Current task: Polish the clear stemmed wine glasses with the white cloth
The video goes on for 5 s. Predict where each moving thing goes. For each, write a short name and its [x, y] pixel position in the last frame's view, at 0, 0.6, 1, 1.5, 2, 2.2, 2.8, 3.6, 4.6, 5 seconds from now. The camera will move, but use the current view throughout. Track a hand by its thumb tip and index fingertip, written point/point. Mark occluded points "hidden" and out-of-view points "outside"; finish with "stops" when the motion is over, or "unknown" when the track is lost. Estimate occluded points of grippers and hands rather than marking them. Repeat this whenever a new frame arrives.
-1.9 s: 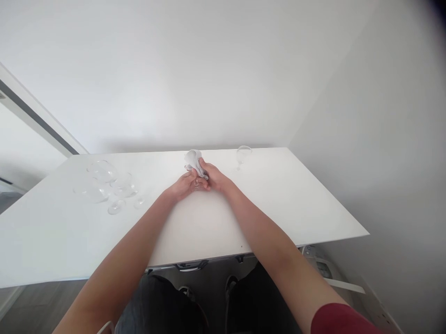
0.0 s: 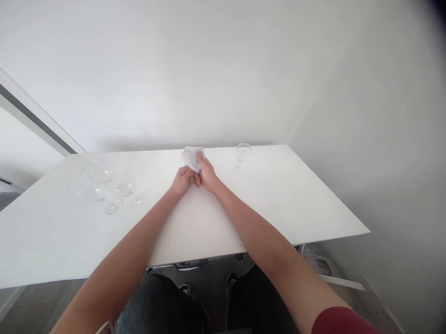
white cloth: [193, 157] [191, 163] [189, 176] [184, 180] [184, 178] [182, 175] [181, 178] [184, 179] [203, 157] [200, 158]
clear stemmed wine glass: [190, 161] [189, 153] [184, 160] [174, 164] [173, 163] [173, 163] [174, 164] [175, 163] [178, 159] [179, 158]
left hand: [197, 167]/[198, 179] [196, 167]/[194, 168] [182, 159]/[184, 155] [170, 154]/[180, 157] [168, 154]/[178, 157] [170, 155]/[177, 157] [167, 153]/[178, 155] [167, 153]/[178, 155] [181, 164]/[170, 150] [182, 165]/[170, 151]
right hand: [200, 149]/[193, 160] [193, 157]/[190, 165] [186, 163]/[188, 172] [177, 170]/[183, 178] [176, 171]/[183, 177] [178, 172]/[186, 176] [178, 171]/[184, 178] [179, 171]/[183, 178] [205, 152]/[203, 151] [211, 149]/[201, 150]

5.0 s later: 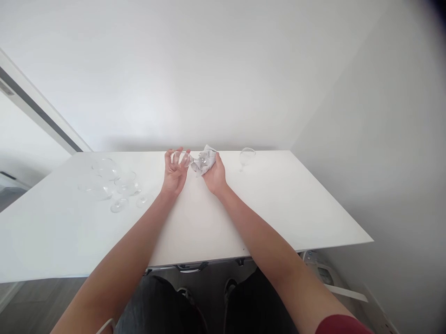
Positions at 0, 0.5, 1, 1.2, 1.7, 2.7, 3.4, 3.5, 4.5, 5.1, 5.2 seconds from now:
white cloth: [204, 161] [202, 168] [198, 154] [188, 157] [194, 155] [183, 162] [203, 156] [202, 167] [202, 167] [190, 169] [192, 170]
clear stemmed wine glass: [185, 160] [184, 160] [188, 162] [184, 161] [188, 160] [189, 157] [176, 160] [176, 160] [179, 166] stops
left hand: [187, 166]/[176, 152] [178, 159]/[177, 149] [185, 158]/[191, 157] [181, 157]/[188, 155] [182, 157]/[193, 157] [189, 160]/[193, 158] [173, 156]/[176, 154] [176, 157]/[172, 154] [189, 175]/[180, 160] [189, 175]/[183, 162] [190, 174]/[185, 162]
right hand: [216, 151]/[205, 152] [207, 156]/[201, 161] [196, 161]/[197, 145] [191, 166]/[192, 148] [195, 161]/[194, 145] [189, 168]/[185, 150] [207, 158]/[201, 155] [206, 161]/[202, 162] [200, 158]/[199, 163] [188, 167]/[185, 167] [190, 165]/[188, 168]

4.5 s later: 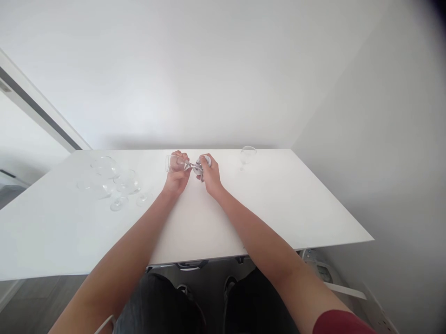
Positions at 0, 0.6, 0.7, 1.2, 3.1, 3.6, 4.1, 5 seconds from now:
white cloth: [202, 166] [190, 167] [191, 169] [191, 175] [200, 165] [192, 173] [196, 163] [193, 167]
clear stemmed wine glass: [179, 164] [176, 164] [178, 163] [178, 162] [226, 155] stops
clear stemmed wine glass: [130, 184] [130, 184] [130, 184] [130, 184] [189, 154] [175, 162] [177, 164] [183, 163]
left hand: [189, 174]/[180, 159] [189, 174]/[183, 160] [190, 173]/[185, 161] [193, 164]/[183, 157] [174, 158]/[184, 161] [164, 155]/[174, 157] [162, 155]/[173, 160] [182, 157]/[183, 159]
right hand: [200, 156]/[199, 162] [188, 166]/[185, 166] [190, 163]/[188, 167] [190, 179]/[190, 178] [188, 160]/[190, 163] [189, 163]/[192, 162] [193, 162]/[194, 161] [195, 163]/[196, 150]

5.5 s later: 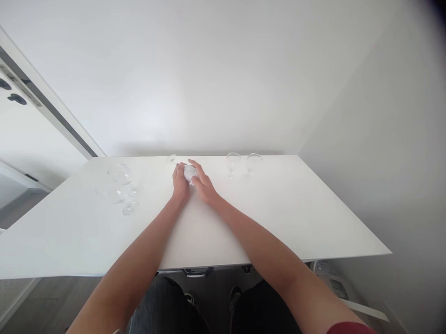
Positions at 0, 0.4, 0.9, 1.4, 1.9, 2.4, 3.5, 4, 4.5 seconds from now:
white cloth: [191, 173] [192, 173] [194, 169] [201, 169] stops
clear stemmed wine glass: [186, 171] [186, 170] [192, 165] [195, 165] stops
left hand: [183, 163]/[188, 168] [184, 164]/[190, 169] [184, 162]/[192, 166] [194, 165]/[193, 156] stops
right hand: [193, 177]/[190, 161] [190, 183]/[183, 167] [196, 181]/[188, 163] [206, 173]/[207, 157] [204, 173]/[202, 157] [206, 173]/[205, 157] [203, 174]/[200, 160] stops

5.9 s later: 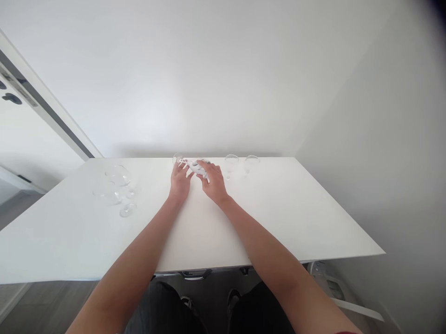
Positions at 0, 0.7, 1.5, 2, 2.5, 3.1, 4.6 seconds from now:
white cloth: [200, 171] [203, 165] [209, 164] [203, 164] [208, 167] [214, 171] [208, 173]
clear stemmed wine glass: [192, 167] [194, 166] [183, 157] [197, 161] [206, 164] [208, 171] [206, 170]
left hand: [187, 165]/[185, 158] [192, 170]/[193, 168] [187, 167]/[193, 176] [199, 170]/[200, 181] [205, 174]/[203, 185] [205, 178]/[198, 190] [202, 177]/[195, 187]
right hand: [198, 173]/[197, 161] [206, 170]/[201, 158] [218, 163]/[218, 167] [216, 161]/[209, 169] unknown

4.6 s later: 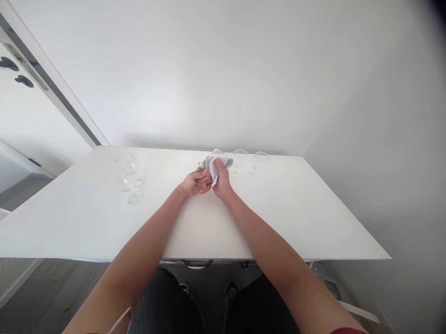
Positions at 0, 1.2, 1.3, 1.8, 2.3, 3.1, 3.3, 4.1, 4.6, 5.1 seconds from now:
white cloth: [217, 167] [219, 163] [219, 164] [214, 165] [219, 167] [199, 174] [201, 174] [211, 168] [217, 169] hidden
clear stemmed wine glass: [215, 163] [217, 162] [217, 162] [215, 161] [220, 154] [194, 161] [195, 159] [187, 158] [193, 157] [193, 156]
left hand: [210, 171]/[202, 180] [210, 174]/[203, 182] [210, 174]/[203, 182] [211, 174]/[206, 181] [197, 157]/[205, 158] [188, 154]/[200, 156] [187, 153]/[201, 156] [179, 153]/[188, 151] [191, 160]/[195, 148] [188, 160]/[194, 149]
right hand: [216, 158]/[210, 160] [210, 161]/[219, 155] [211, 161]/[220, 155] [210, 159]/[209, 162] [212, 160]/[212, 164] [194, 170]/[195, 176] [195, 171]/[195, 177] [206, 164]/[205, 167] [211, 164]/[213, 166] unknown

